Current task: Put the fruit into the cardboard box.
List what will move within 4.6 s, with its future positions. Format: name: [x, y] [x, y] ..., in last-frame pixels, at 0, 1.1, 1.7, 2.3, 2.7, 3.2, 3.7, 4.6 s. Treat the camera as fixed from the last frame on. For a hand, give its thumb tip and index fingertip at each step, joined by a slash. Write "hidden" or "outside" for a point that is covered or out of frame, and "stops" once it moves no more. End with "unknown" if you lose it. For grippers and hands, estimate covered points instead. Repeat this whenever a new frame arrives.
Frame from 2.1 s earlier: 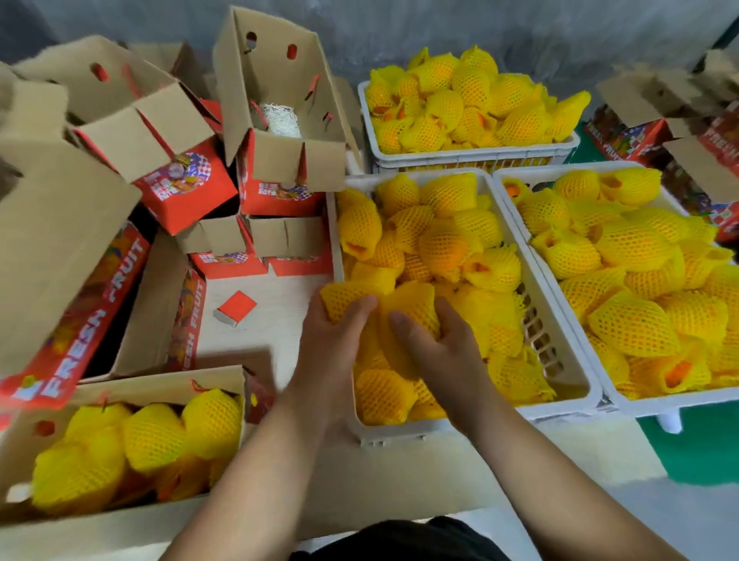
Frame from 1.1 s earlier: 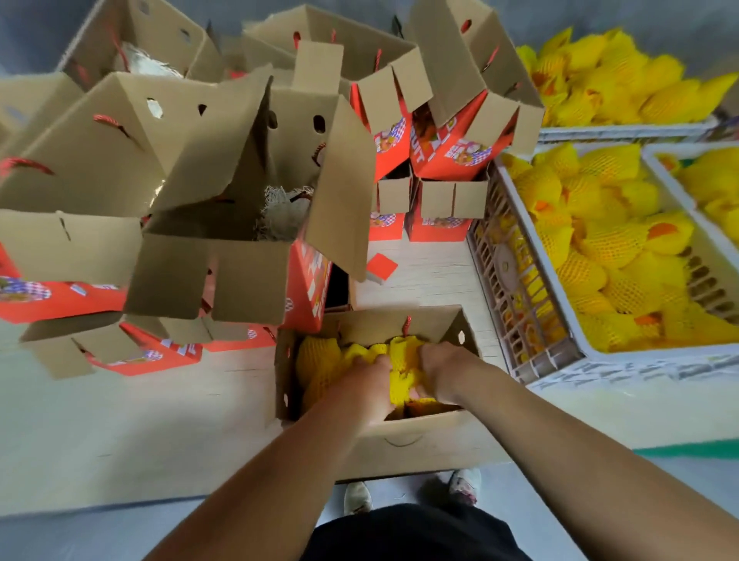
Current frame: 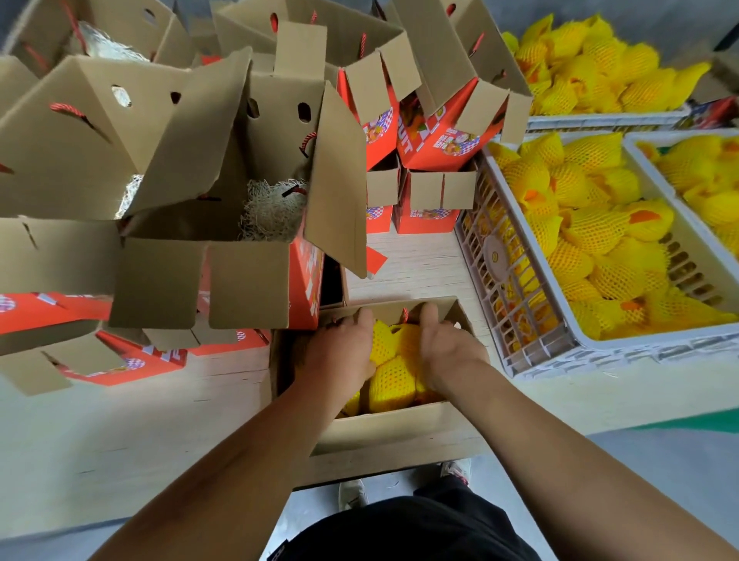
fruit in yellow foam net: [379, 344] [362, 349] [362, 349] [362, 349] [362, 349] [362, 349] [362, 349] hidden
fruit in yellow foam net: hidden hidden [548, 225] [599, 213] [573, 234] [390, 305] [329, 353] [341, 371]
fruit in yellow foam net: hidden hidden [590, 233] [652, 223] [647, 235] [459, 305] [429, 321] [379, 345]
left hand: [367, 365]/[364, 327] [564, 267]/[565, 263] [580, 253]/[537, 204] [642, 215]/[567, 189] [624, 217]/[555, 232] [403, 298]/[404, 287] [350, 374]/[314, 339] [317, 332]/[318, 347]
right hand: [432, 351]/[428, 323] [563, 276]/[558, 292] [585, 260]/[590, 212] [646, 238]/[654, 205] [635, 250]/[638, 215] [473, 303]/[452, 282] [425, 315]/[427, 314] [388, 331]/[391, 325]

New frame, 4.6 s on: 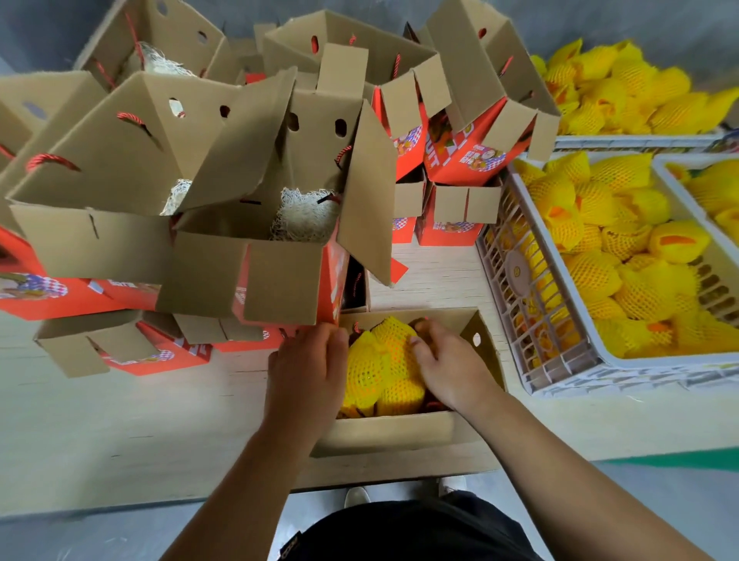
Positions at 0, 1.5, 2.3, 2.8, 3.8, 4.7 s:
red cardboard fruit box: [393, 387] [393, 387] [393, 387] [393, 387] [390, 386] [335, 480]
fruit in yellow foam net: hidden [616, 269] [630, 275] [528, 272] outside outside
left hand: [342, 331]/[341, 346] [631, 287]/[627, 284] [645, 308]/[625, 264] [540, 296]/[518, 253] [310, 377]/[299, 333] [210, 525]/[206, 462]
right hand: [409, 336]/[411, 331] [624, 293]/[624, 263] [642, 299]/[649, 273] [541, 257]/[501, 266] [464, 349]/[468, 316] [439, 436]/[407, 405]

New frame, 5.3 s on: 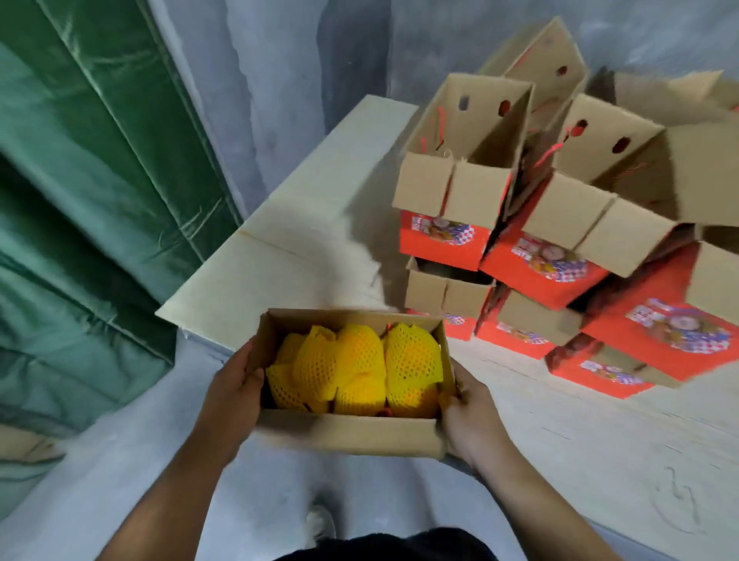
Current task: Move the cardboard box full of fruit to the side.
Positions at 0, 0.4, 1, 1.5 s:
red cardboard fruit box: [352, 382] [262, 274] [264, 208] [235, 171]
left hand: [256, 369]/[264, 332] [187, 296]/[195, 257] [251, 244]/[223, 215] [372, 154]/[382, 121]
right hand: [439, 390]/[417, 355] [346, 266]/[326, 254] [304, 242]/[312, 224] [376, 160]/[383, 127]

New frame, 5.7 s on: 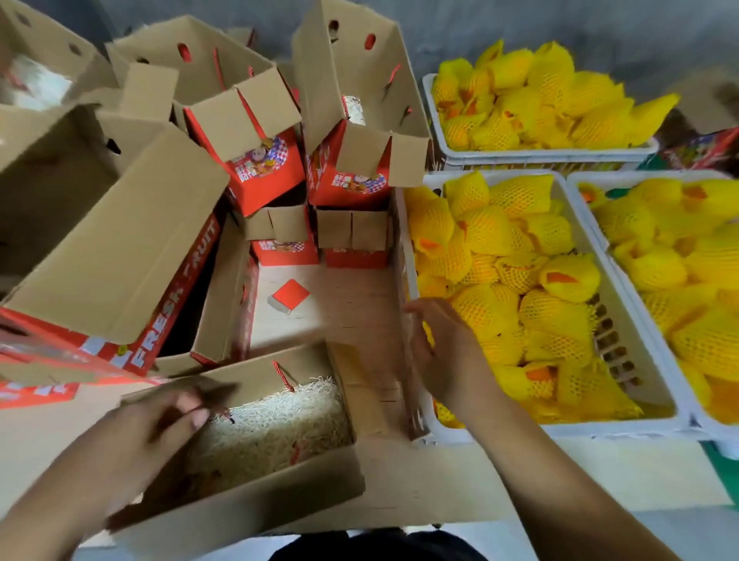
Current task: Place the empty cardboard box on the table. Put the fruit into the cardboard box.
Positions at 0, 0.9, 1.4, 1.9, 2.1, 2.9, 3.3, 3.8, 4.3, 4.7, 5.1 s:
red cardboard fruit box with shredded paper: [248, 445] [229, 446] stops
fruit in yellow foam net: [485, 312] [504, 311] [480, 316] [376, 328] [262, 360] [205, 422] [169, 439] [192, 435] [211, 431] [222, 416] [207, 447]
fruit in yellow foam net: [569, 278] [569, 278] [557, 276] [437, 302] [346, 332] [251, 437] [245, 431] [217, 438] [269, 421] [285, 410] [251, 428]
left hand: [211, 413]/[201, 412] [507, 297]/[480, 278] [483, 288]/[452, 285] [379, 305]/[370, 294] [284, 342]/[280, 306] [215, 428]/[206, 394] [236, 489]/[252, 406] [208, 411]/[228, 402] [212, 428]/[222, 431] [240, 452]/[258, 442] [181, 446]/[194, 430]
right hand: [417, 325]/[402, 311] [521, 304]/[508, 268] [569, 303]/[591, 263] [412, 342]/[440, 293] [310, 372]/[355, 319] [222, 466]/[257, 437] [220, 442]/[243, 434] [203, 419]/[215, 403] [228, 431]/[282, 418] [272, 420]/[296, 403] [254, 445]/[240, 435]

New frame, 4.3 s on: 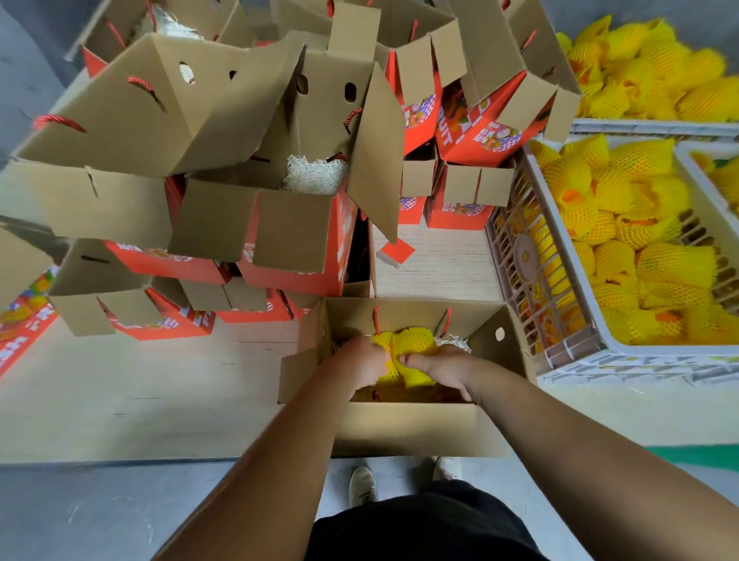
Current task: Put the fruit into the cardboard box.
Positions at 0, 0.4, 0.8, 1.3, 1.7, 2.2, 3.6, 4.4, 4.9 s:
fruit in yellow foam net: [381, 353] [383, 343] [368, 370] [354, 351] [355, 369] stops
fruit in yellow foam net: [413, 353] [416, 348] [394, 360] [397, 355] [396, 363] stops
fruit in yellow foam net: hidden hidden hidden hidden hidden [643, 290] [670, 272] [672, 276] [678, 245]
left hand: [379, 352]/[377, 358] [407, 372]/[412, 368] [355, 365]/[356, 356] [392, 362]/[397, 351] [534, 292]/[544, 283] [613, 266]/[610, 266] [656, 249]/[639, 247] [666, 312]/[685, 245] [704, 270]/[648, 225]
right hand: [397, 353]/[425, 351] [420, 351]/[431, 340] [411, 370]/[397, 361] [423, 356]/[406, 360] [545, 288]/[522, 273] [660, 270]/[662, 247] [673, 277]/[627, 257] [686, 262]/[623, 260] [636, 249]/[655, 208]

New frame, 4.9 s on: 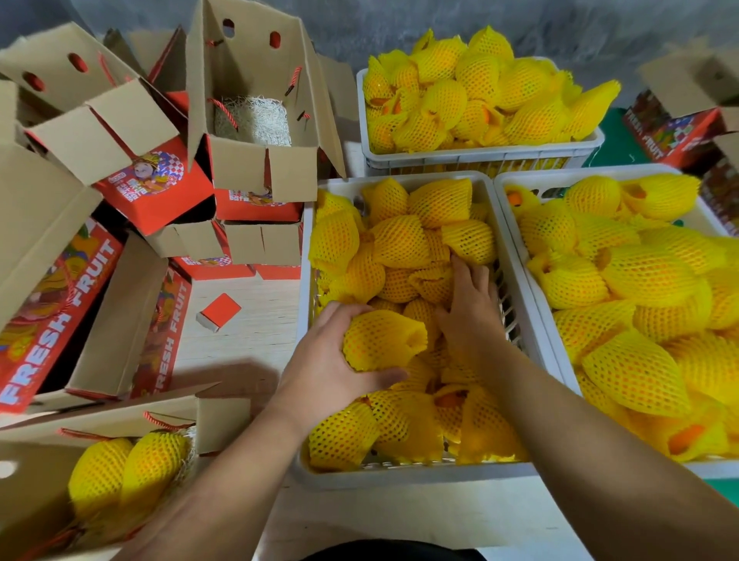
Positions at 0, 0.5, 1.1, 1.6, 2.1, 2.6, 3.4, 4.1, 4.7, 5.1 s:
red cardboard fruit box with shredded paper: [110, 474] [110, 474] [110, 474] [110, 474] [110, 474] [91, 506] [131, 503] [114, 475] stops
fruit in yellow foam net: [382, 340] [346, 333] [66, 409] outside [53, 474] [86, 483] [93, 463] hidden hidden hidden
fruit in yellow foam net: [435, 285] [419, 309] [163, 402] [104, 450] [111, 471] [95, 497] [95, 497] [95, 497] hidden hidden
left hand: [405, 374]/[375, 307] [349, 325]/[345, 302] [62, 399]/[115, 353] [6, 471]/[4, 429] [63, 472]/[69, 433] outside/[8, 454] outside [80, 439]/[90, 440] [369, 353]/[378, 350] [372, 344]/[376, 329]
right hand: [434, 310]/[456, 260] [395, 334]/[432, 287] [125, 439]/[203, 370] [103, 490]/[129, 411] [135, 472]/[127, 395] [91, 521]/[110, 435] [79, 522]/[89, 508] [158, 440]/[144, 425] [421, 358]/[432, 333] [392, 325]/[442, 298]

